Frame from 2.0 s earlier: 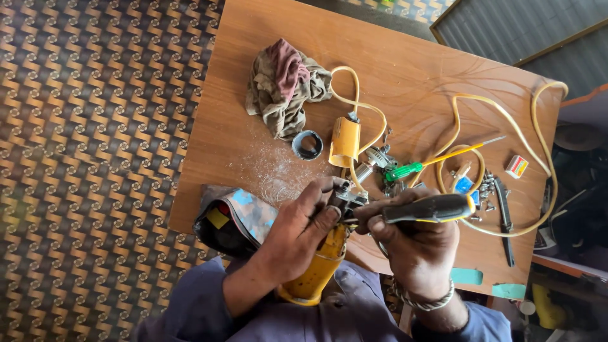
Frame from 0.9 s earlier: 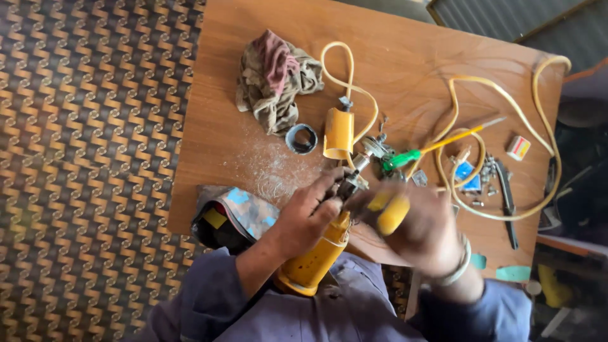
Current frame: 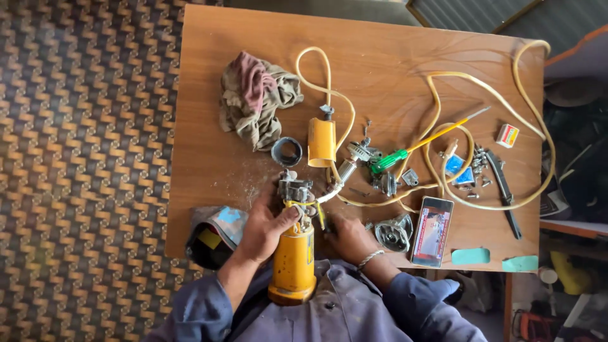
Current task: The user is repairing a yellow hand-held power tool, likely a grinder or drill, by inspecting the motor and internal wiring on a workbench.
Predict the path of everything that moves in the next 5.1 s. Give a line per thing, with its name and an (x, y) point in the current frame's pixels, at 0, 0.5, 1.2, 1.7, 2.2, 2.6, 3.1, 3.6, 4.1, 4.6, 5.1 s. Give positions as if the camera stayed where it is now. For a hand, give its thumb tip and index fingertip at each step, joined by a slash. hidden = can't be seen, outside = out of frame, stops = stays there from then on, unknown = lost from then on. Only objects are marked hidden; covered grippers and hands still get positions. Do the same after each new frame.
yellow angle grinder body: (295, 249) (300, 249) (315, 251) (319, 251) (321, 251) (321, 251) (301, 250) (306, 256) (304, 255) (304, 256) (307, 261)
black and yellow screwdriver: (323, 219) (327, 259) stops
left hand: (296, 209)/(294, 177) (286, 190)/(307, 170) (325, 187)/(341, 178) (346, 200)/(353, 185) (342, 203)/(351, 181) (339, 199)/(347, 181) (297, 199)/(306, 183) (311, 205)/(321, 189) (309, 205)/(319, 191) (308, 204)/(317, 193) (318, 208)/(328, 199)
right hand: (330, 236)/(333, 223) (335, 195)/(331, 186) (345, 195)/(348, 183) (350, 190)/(349, 173) (354, 177)/(352, 169) (350, 176)/(348, 165) (368, 224)/(365, 220) (370, 232)/(359, 221) (367, 222)/(368, 215) (376, 212)/(375, 205) (344, 212)/(342, 207)

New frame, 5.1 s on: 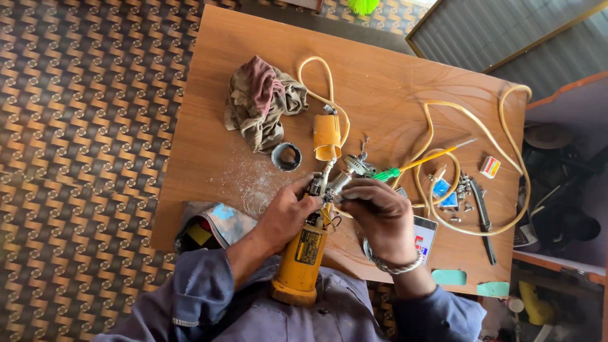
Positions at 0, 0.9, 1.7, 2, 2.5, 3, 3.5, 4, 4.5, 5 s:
left hand: (320, 198)/(330, 192) (325, 202)/(335, 194) (325, 203)/(338, 188) (324, 190)/(332, 190) (315, 189)/(318, 191) (312, 186)/(316, 184) (314, 186)/(320, 187) (320, 189)/(326, 189) (325, 193)/(328, 191) (317, 189)/(320, 189)
right hand: (345, 204)/(345, 198) (335, 199)/(330, 194) (340, 199)/(343, 182) (345, 190)/(340, 179) (339, 222)/(333, 215) (340, 228)/(338, 222) (343, 215)/(345, 208) (336, 201)/(353, 189) (336, 194)/(346, 184) (327, 194)/(329, 188)

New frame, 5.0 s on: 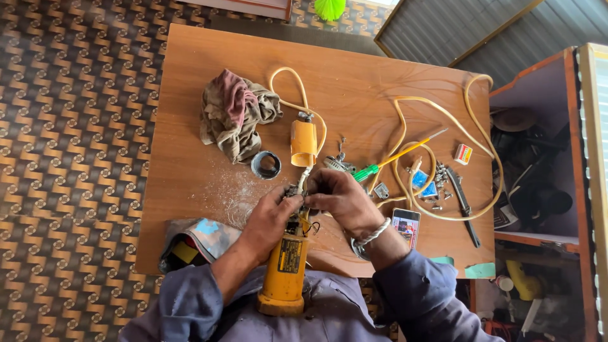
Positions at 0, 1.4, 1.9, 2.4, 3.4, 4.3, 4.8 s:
long green-handled screwdriver with yellow shaft: (388, 161) (442, 153) (455, 176) (480, 221) hidden (440, 234) (438, 209)
left hand: (297, 197)/(301, 196) (293, 191)/(302, 193) (302, 195)/(306, 204) (304, 197)/(307, 207) (303, 206)/(308, 208) stops
right hand: (307, 200)/(308, 194) (443, 159)/(441, 148) unknown

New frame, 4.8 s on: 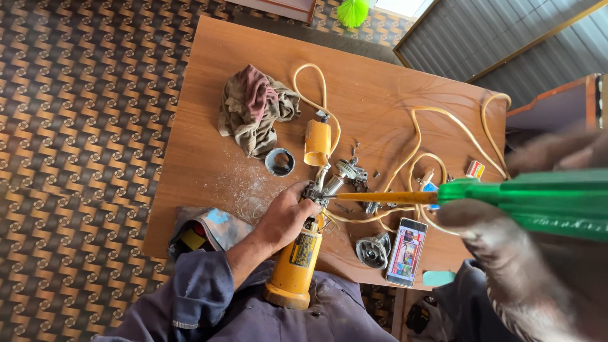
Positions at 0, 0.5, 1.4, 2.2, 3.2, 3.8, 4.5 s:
long green-handled screwdriver with yellow shaft: (466, 210) (460, 198) (462, 198) (469, 216) (462, 217) (469, 200) (464, 207)

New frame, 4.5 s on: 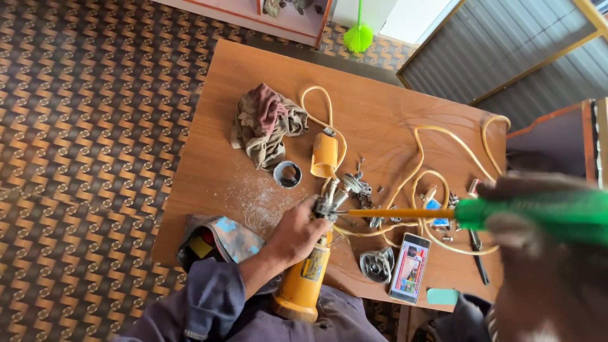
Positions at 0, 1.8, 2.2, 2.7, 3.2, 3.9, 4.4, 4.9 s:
yellow angle grinder body: (306, 267) (294, 253) (281, 255) (282, 258) (281, 260) (285, 259) stops
long green-handled screwdriver with yellow shaft: (464, 214) hidden (411, 194) (402, 207) stops
left hand: (326, 221)/(325, 217) (293, 210)/(313, 196) (266, 205)/(301, 187) (266, 206)/(303, 186) (262, 209)/(303, 186) (269, 207)/(309, 187) (272, 208)/(310, 189) (274, 207)/(314, 186)

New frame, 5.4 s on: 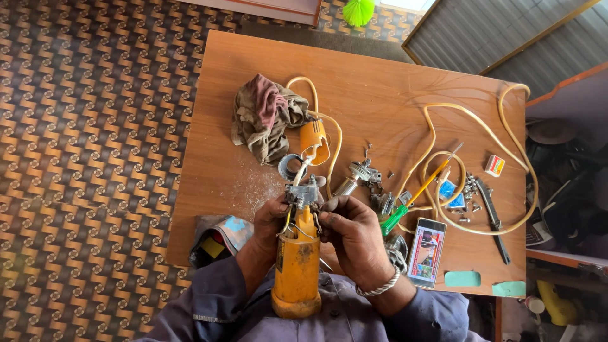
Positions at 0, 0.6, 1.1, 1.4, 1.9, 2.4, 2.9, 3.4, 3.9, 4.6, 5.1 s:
left hand: (282, 207)/(319, 186) (289, 208)/(320, 186) (288, 209)/(316, 200) (290, 207)/(317, 196) (290, 207)/(314, 198) (286, 207)/(310, 187) (298, 202)/(311, 182) (299, 203)/(315, 184) (293, 202)/(310, 184) (282, 198)/(305, 182) (284, 200)/(308, 184)
right hand: (324, 214)/(328, 210) (323, 210)/(328, 202) (321, 211)/(326, 189) (320, 209)/(322, 183) (319, 206)/(322, 182) (322, 213)/(317, 182) (323, 211)/(321, 183) (324, 211)/(324, 185) (332, 212)/(327, 184) (368, 230)/(369, 223) (312, 243)/(317, 220)

